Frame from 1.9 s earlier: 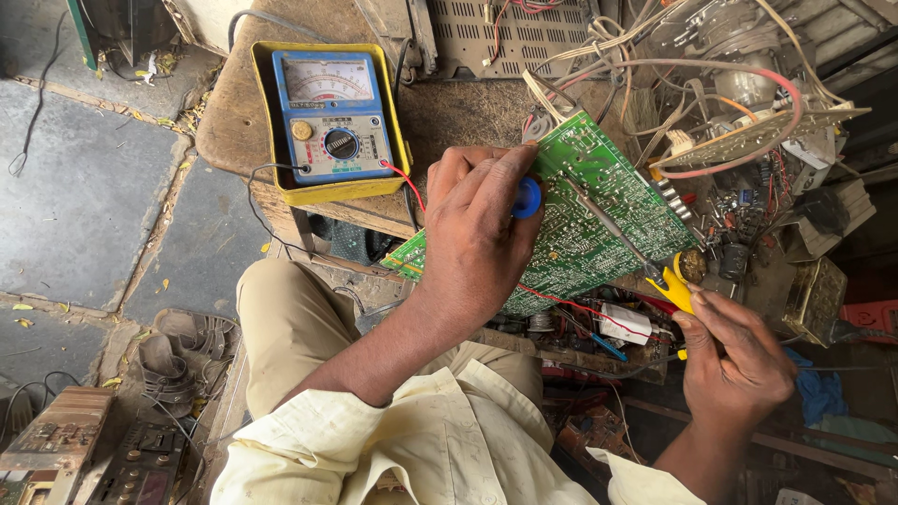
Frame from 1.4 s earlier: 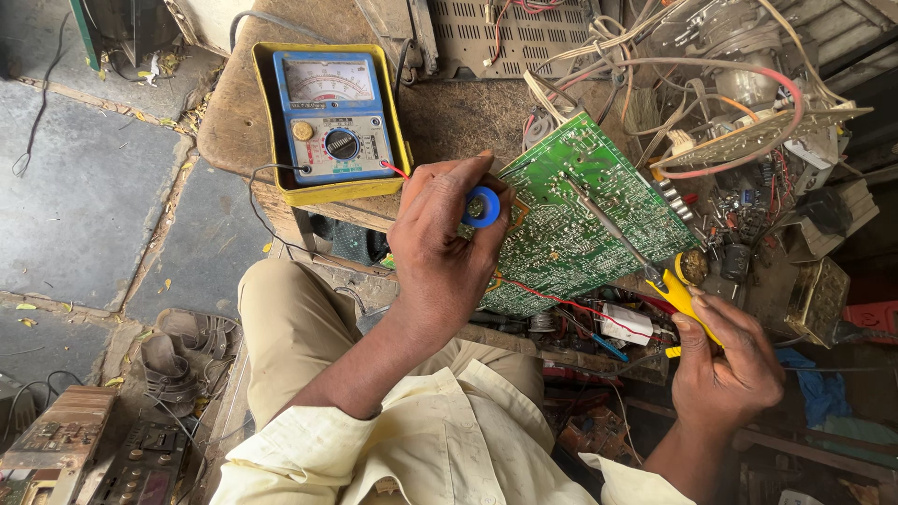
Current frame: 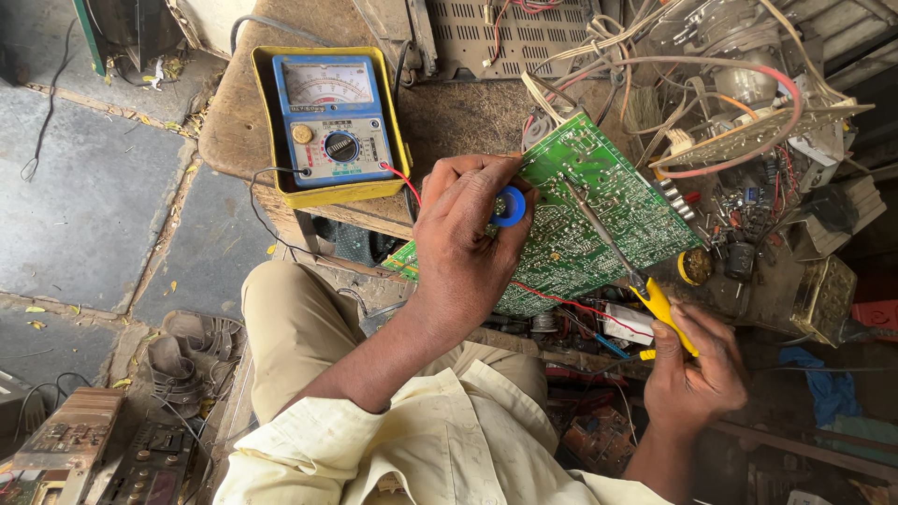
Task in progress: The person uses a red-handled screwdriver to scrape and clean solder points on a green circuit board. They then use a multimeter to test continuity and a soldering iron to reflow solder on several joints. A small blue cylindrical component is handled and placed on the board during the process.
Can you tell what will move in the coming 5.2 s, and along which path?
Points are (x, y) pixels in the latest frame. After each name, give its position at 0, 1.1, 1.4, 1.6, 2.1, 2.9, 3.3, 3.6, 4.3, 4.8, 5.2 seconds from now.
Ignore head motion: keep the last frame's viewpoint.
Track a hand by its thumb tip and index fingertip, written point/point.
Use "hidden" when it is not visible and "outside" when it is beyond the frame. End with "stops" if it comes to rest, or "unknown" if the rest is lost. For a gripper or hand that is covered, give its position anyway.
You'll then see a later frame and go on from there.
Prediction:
yellow-handled soldering iron: (641, 286) (607, 291) (606, 290) (606, 289) (606, 290) (616, 288) (625, 288) (628, 287) (629, 308) (641, 312) (616, 309)
blue spool of solder wire: (508, 206) (519, 202) (521, 201) (522, 202) (523, 200) (385, 245) (318, 281) (326, 283) (329, 277) (340, 287) (391, 288)
left hand: (530, 200)/(518, 158) (533, 201)/(527, 153) (537, 197)/(529, 152) (539, 198)/(530, 154) (540, 196)/(530, 153) (422, 224)/(388, 194) (351, 262)/(320, 243) (357, 268)/(330, 248) (365, 279)/(343, 251) (375, 281)/(355, 271) (427, 271)/(406, 264)
right hand: (660, 317)/(677, 310) (614, 330)/(632, 321) (612, 329)/(631, 321) (613, 329)/(630, 321) (613, 330)/(629, 320) (626, 323)/(646, 315) (635, 322)/(655, 315) (641, 321)/(661, 315) (645, 345)/(665, 337) (652, 346)/(671, 337) (629, 340)/(649, 329)

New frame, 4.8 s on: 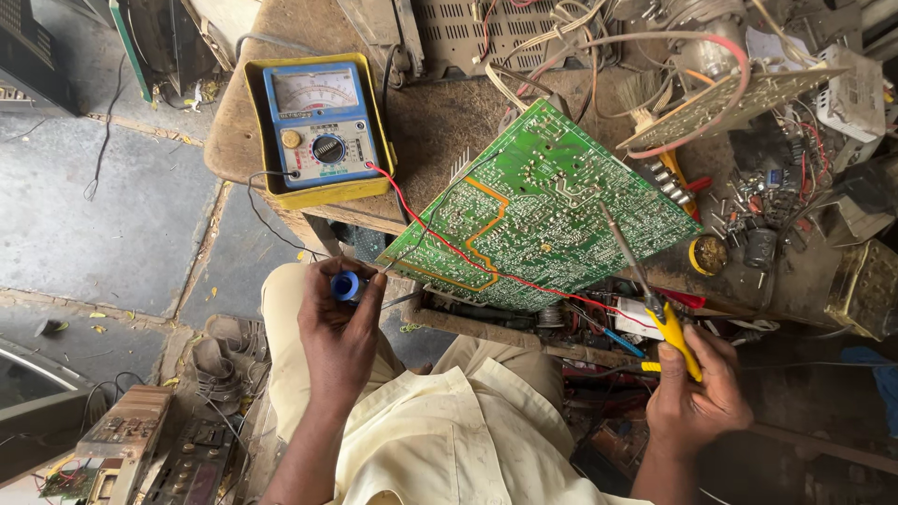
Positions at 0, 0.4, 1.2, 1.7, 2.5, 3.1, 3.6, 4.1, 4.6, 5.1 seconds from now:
yellow-handled soldering iron: (657, 306) (628, 303) (618, 294) (625, 297) (631, 297) (633, 291) (659, 284) (673, 273) stops
blue spool of solder wire: (345, 286) (389, 285) (476, 243) (491, 240) (499, 238) (512, 234) (516, 231) stops
left hand: (379, 280)/(359, 270) (425, 268)/(402, 261) (502, 225)/(483, 216) (515, 219)/(497, 213) (520, 217)/(504, 212) (532, 209)/(516, 210) (534, 206)/(519, 204) (535, 206)/(518, 201) stops
right hand: (669, 342)/(689, 331) (643, 336)/(663, 323) (632, 327)/(650, 312) (637, 327)/(657, 313) (642, 327)/(661, 316) (645, 324)/(662, 314) (680, 316)/(693, 308) (699, 301)/(714, 292) (709, 304)/(723, 291) (713, 301)/(723, 291)

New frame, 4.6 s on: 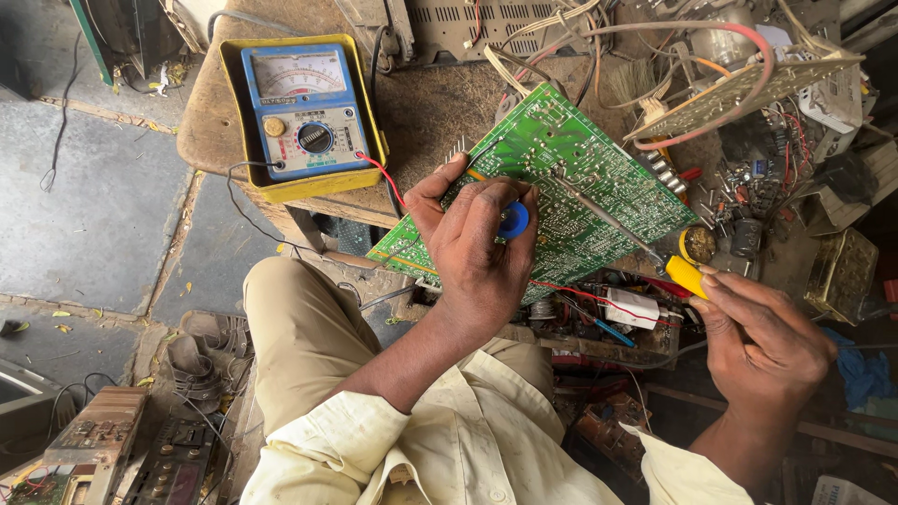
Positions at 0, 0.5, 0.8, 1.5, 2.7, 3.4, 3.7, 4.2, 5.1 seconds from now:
yellow-handled soldering iron: (666, 265) (669, 262) (669, 262) (675, 253) (692, 247) stops
blue spool of solder wire: (512, 220) (512, 217) (512, 216) (513, 216) (521, 214) (520, 211) (522, 209) (524, 210) (440, 263)
left hand: (533, 194)/(519, 191) (533, 195)/(520, 187) (531, 195)/(518, 187) (532, 196)/(518, 185) (536, 194)/(523, 182) (536, 192)/(523, 179) (536, 192)/(523, 179) (538, 193)/(524, 179) (469, 230)/(449, 231)
right hand: (699, 293)/(713, 280) (702, 290)/(712, 280) (700, 291)/(712, 280) (717, 283)/(728, 272) (740, 271)/(749, 266) (743, 275)/(750, 268) (739, 275)/(746, 266) (741, 273)/(748, 269) (720, 274)/(735, 266)

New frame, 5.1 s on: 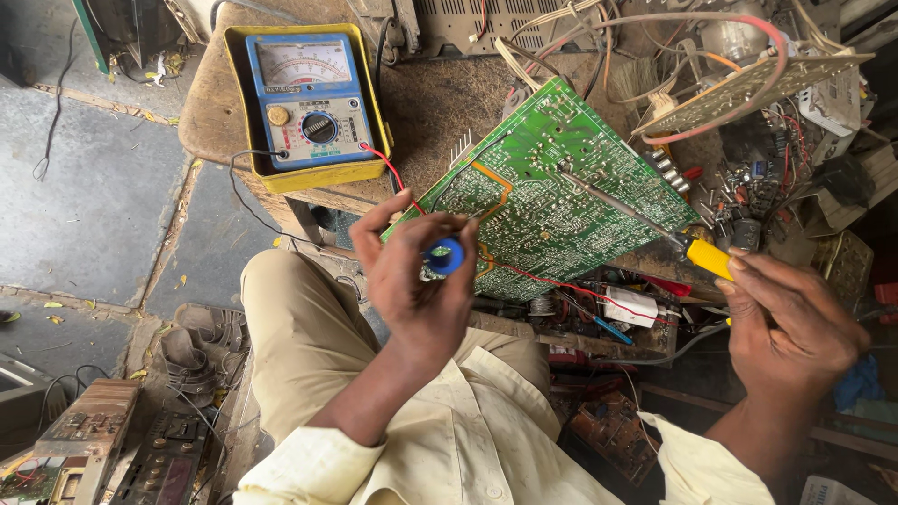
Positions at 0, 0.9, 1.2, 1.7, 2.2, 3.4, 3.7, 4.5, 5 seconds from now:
yellow-handled soldering iron: (686, 247) (678, 269) (661, 277) (632, 283) (635, 288) (623, 286) (623, 283) (642, 274) (648, 272)
blue spool of solder wire: (443, 257) (393, 272) (393, 263) (436, 250) (452, 238) (501, 233) (508, 231) (521, 224) (523, 223)
left hand: (473, 225)/(453, 225) (424, 241)/(399, 240) (427, 239)/(406, 235) (472, 227)/(452, 223) (480, 215)/(461, 209) (523, 210)/(510, 206) (529, 210)/(516, 203) (534, 204)/(529, 193) (534, 204)/(529, 191)
right hand: (720, 273)/(736, 266) (705, 296)/(719, 292) (680, 304)/(695, 298) (649, 315)/(667, 303) (648, 319)/(668, 308) (634, 314)/(652, 303) (636, 310)/(652, 300) (668, 302)/(680, 295) (674, 302)/(686, 293)

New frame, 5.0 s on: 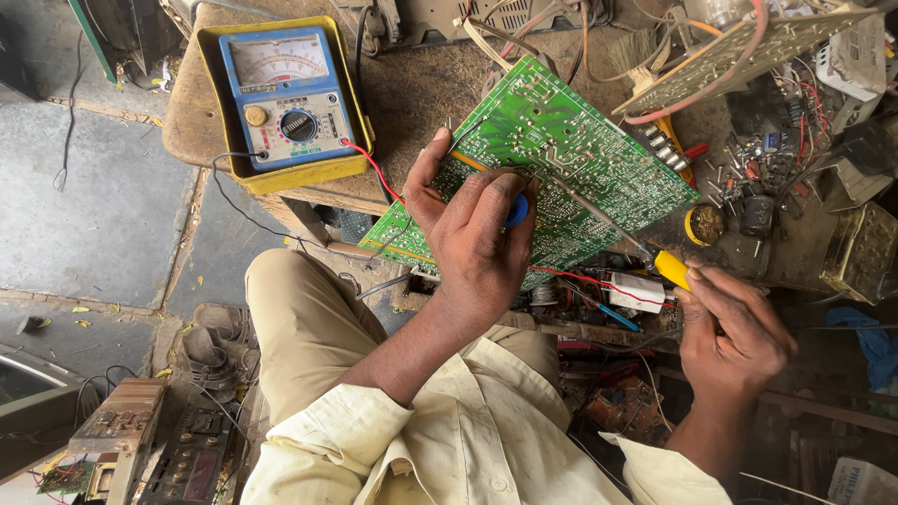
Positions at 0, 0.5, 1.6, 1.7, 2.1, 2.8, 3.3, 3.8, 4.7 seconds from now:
yellow-handled soldering iron: (654, 255) (654, 257) (668, 254) (671, 253) (684, 249) (691, 253) (686, 251) (687, 250) (723, 209)
blue spool of solder wire: (515, 210) (517, 210) (454, 255) (418, 272) (349, 302) (361, 295) (391, 291) (393, 292) (499, 235)
left hand: (526, 190)/(518, 177) (526, 192)/(519, 178) (480, 221)/(463, 225) (449, 236)/(427, 238) (378, 277)/(360, 273) (388, 276)/(376, 269) (418, 276)/(400, 267) (422, 277)/(404, 268) (511, 223)/(493, 189)
right hand: (682, 285)/(694, 276) (680, 287)/(694, 277) (695, 280)/(711, 273) (698, 279)/(712, 271) (710, 272)/(727, 262) (721, 281)/(737, 270) (716, 277)/(733, 271) (720, 275)/(738, 266) (790, 227)/(793, 219)

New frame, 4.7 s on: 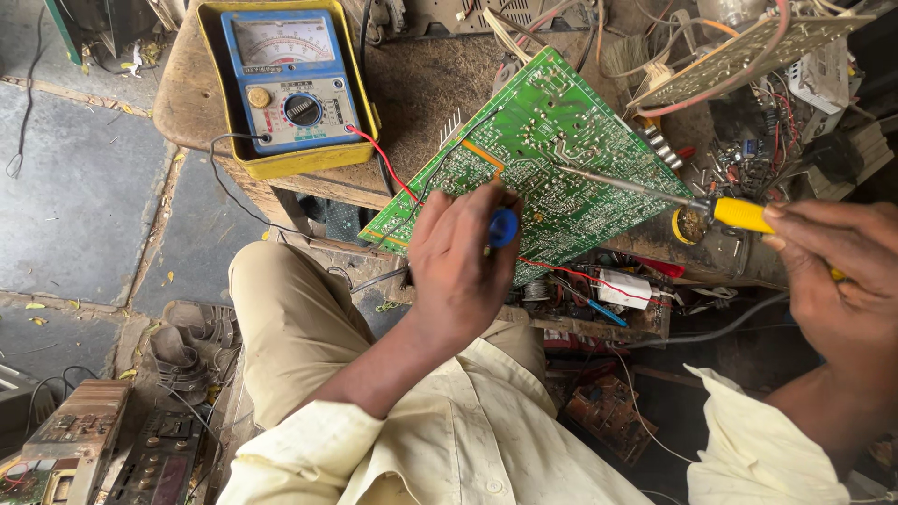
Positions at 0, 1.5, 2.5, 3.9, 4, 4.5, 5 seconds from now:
yellow-handled soldering iron: (710, 208) (712, 200) (706, 205) (638, 289) (640, 291) (630, 304) (665, 266)
blue spool of solder wire: (501, 227) (530, 199) (529, 199) (602, 319) (603, 321) (598, 329) (513, 265)
left hand: (511, 216)/(498, 180) (537, 199)/(525, 154) (537, 194)/(526, 155) (652, 322)/(654, 322) (653, 323)/(654, 324) (645, 332)/(645, 324) (537, 276)/(531, 243)
right hand: (771, 225)/(775, 218) (773, 219)/(774, 204) (761, 221)/(771, 209) (670, 376)/(699, 376) (644, 378)/(657, 363) (679, 344)/(653, 315) (702, 296)/(703, 285)

